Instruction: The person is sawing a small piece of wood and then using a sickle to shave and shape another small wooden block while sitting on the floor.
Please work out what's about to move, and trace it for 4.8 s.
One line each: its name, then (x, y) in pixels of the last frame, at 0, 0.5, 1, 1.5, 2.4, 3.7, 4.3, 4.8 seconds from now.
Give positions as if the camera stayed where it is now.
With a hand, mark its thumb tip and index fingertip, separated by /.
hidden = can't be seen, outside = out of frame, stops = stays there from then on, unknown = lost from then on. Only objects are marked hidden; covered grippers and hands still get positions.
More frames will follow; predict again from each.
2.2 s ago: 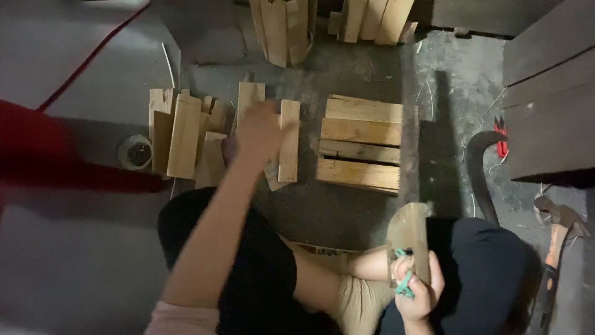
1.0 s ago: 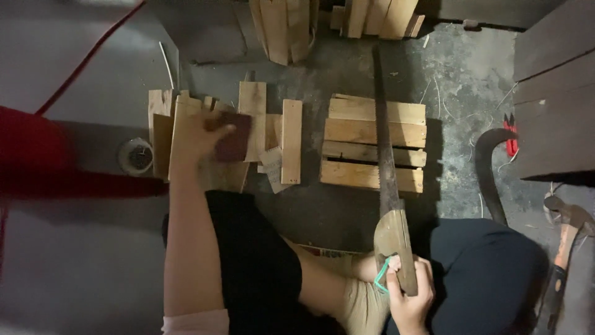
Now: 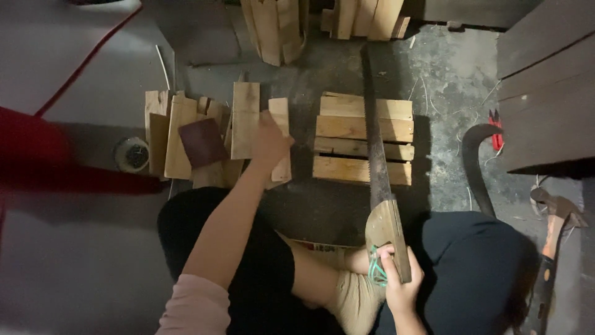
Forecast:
hand saw with wooden handle: (379, 180) (393, 178) (398, 185) (382, 189) (394, 202) (392, 216) (392, 210) (385, 201)
narrow light wooden slat: (280, 140) (301, 113) (331, 111) (333, 109) (338, 101) (357, 87) (334, 106) (326, 105)
left hand: (288, 138)/(267, 115) (298, 125)/(290, 96) (326, 118)/(318, 115) (345, 117)/(339, 103) (299, 104)/(301, 110) (345, 97)/(335, 102) (356, 114)/(350, 93) (355, 111)/(347, 89)
right hand: (385, 256)/(384, 253) (404, 256)/(396, 264) (399, 267)/(392, 264) (382, 266)/(379, 264) (391, 289)/(388, 283) (396, 313)/(389, 308) (394, 298)/(388, 297) (391, 285)/(381, 287)

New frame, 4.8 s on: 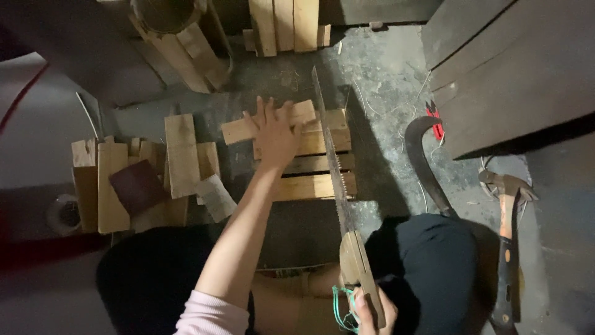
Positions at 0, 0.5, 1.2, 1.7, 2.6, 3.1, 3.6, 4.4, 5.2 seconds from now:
hand saw with wooden handle: (344, 211) (338, 204) (337, 202) (335, 198) (330, 195) (328, 188) (332, 198) (332, 194) (333, 199)
right hand: (360, 300)/(353, 303) (360, 292)/(354, 291) (355, 288)/(352, 284) (354, 281)/(350, 280) (345, 278)/(341, 276) (342, 270)/(338, 265) (343, 282)/(342, 280) (343, 276)/(341, 280) (346, 282)/(343, 284)

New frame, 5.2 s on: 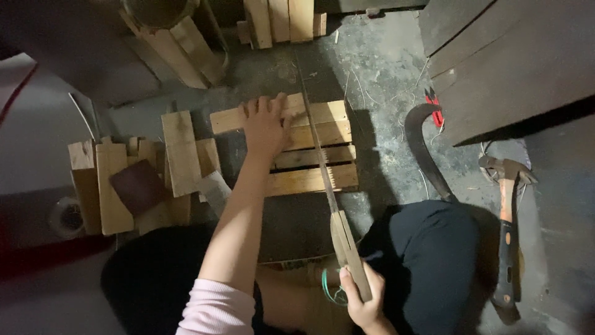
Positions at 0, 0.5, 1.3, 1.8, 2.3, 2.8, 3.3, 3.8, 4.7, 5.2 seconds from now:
hand saw with wooden handle: (330, 191) (328, 194) (328, 193) (328, 188) (346, 172) (328, 173) (323, 168) (323, 180) (330, 173) (326, 171)
right hand: (344, 273)/(342, 275) (339, 274)/(340, 282) (339, 273)/(338, 278) (344, 269)/(341, 273) (358, 253)/(354, 249) (345, 252)/(343, 255) (337, 246)/(334, 246) (333, 258)/(332, 260) (343, 252)/(340, 251) (340, 249)/(338, 252)

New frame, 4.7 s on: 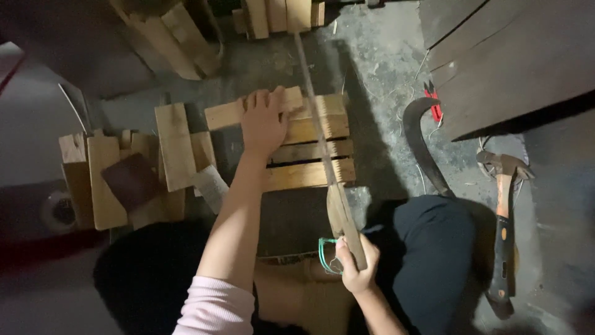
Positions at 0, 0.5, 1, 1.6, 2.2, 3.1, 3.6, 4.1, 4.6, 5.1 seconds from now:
hand saw with wooden handle: (328, 166) (324, 164) (324, 166) (320, 159) (320, 169) (354, 171) (370, 164) (356, 166) (347, 167) (334, 167)
narrow light wooden slat: (254, 107) (255, 108) (254, 107) (253, 108) (253, 109) (253, 109) (201, 158) (231, 146) (262, 111) (262, 112)
left hand: (285, 111)/(279, 88) (287, 111)/(279, 87) (288, 111)/(280, 87) (286, 111)/(277, 87) (289, 111)/(276, 88) (288, 113)/(279, 87) (257, 160)/(208, 120) (281, 147)/(246, 111) (293, 115)/(289, 90) (297, 116)/(292, 86)
right hand: (341, 246)/(338, 244) (338, 243)/(336, 245) (338, 244)/(334, 246) (334, 238)/(333, 241) (332, 249)/(331, 251) (362, 261)/(359, 261) (373, 253)/(370, 252) (362, 255)/(358, 254) (356, 248)/(353, 251) (351, 249)/(346, 247)

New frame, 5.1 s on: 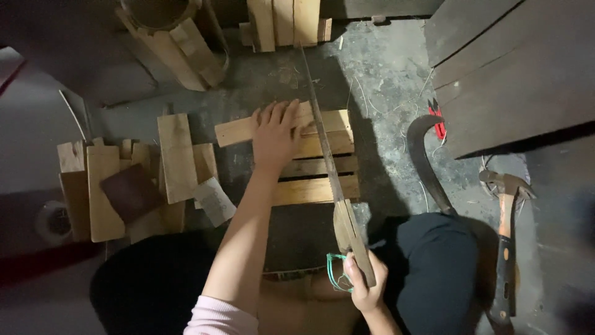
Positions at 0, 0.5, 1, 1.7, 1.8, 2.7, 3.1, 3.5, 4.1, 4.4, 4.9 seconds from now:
hand saw with wooden handle: (335, 181) (334, 182) (331, 179) (329, 185) (329, 184) (376, 188) (357, 193) (352, 195) (343, 172) (348, 170) (339, 172)
narrow light wooden slat: (264, 124) (262, 124) (263, 125) (262, 122) (262, 121) (264, 124) (272, 201) (253, 229) (250, 139) (261, 126) (263, 121)
left hand: (298, 128)/(294, 99) (296, 127)/(290, 103) (296, 126)/(291, 105) (294, 126)/(291, 102) (295, 126)/(292, 102) (298, 131)/(295, 107) (302, 223)/(271, 179) (282, 246)/(247, 208) (281, 131)/(277, 112) (299, 128)/(291, 107) (311, 123)/(294, 98)
right hand: (351, 264)/(345, 262) (346, 260)/(343, 261) (343, 259)/(342, 263) (336, 268)/(335, 277) (338, 267)/(338, 275) (381, 278)/(376, 277) (380, 282)/(377, 286) (373, 288)/(369, 290) (367, 266)/(365, 265) (352, 263)/(357, 261) (351, 256)/(351, 258)

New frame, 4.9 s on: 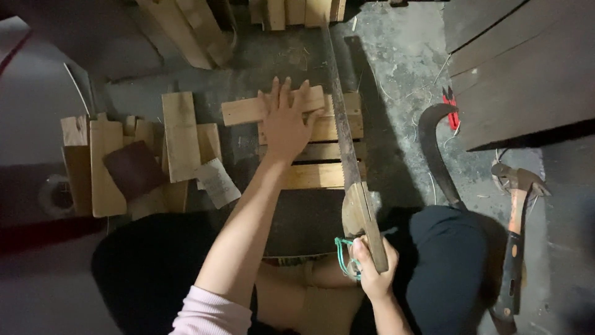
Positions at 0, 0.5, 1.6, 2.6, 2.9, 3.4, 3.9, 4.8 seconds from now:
hand saw with wooden handle: (350, 161) (344, 164) (341, 162) (340, 166) (339, 165) (338, 167) (338, 159) (338, 156)
left hand: (323, 109)/(307, 82) (312, 108)/(304, 78) stops
right hand: (358, 246)/(357, 249) (354, 247)/(354, 251) (347, 242)/(347, 250) (349, 246)/(346, 253) (341, 246)/(344, 254) (341, 249)/(344, 257) (342, 239)/(345, 251) (343, 233)/(343, 243)

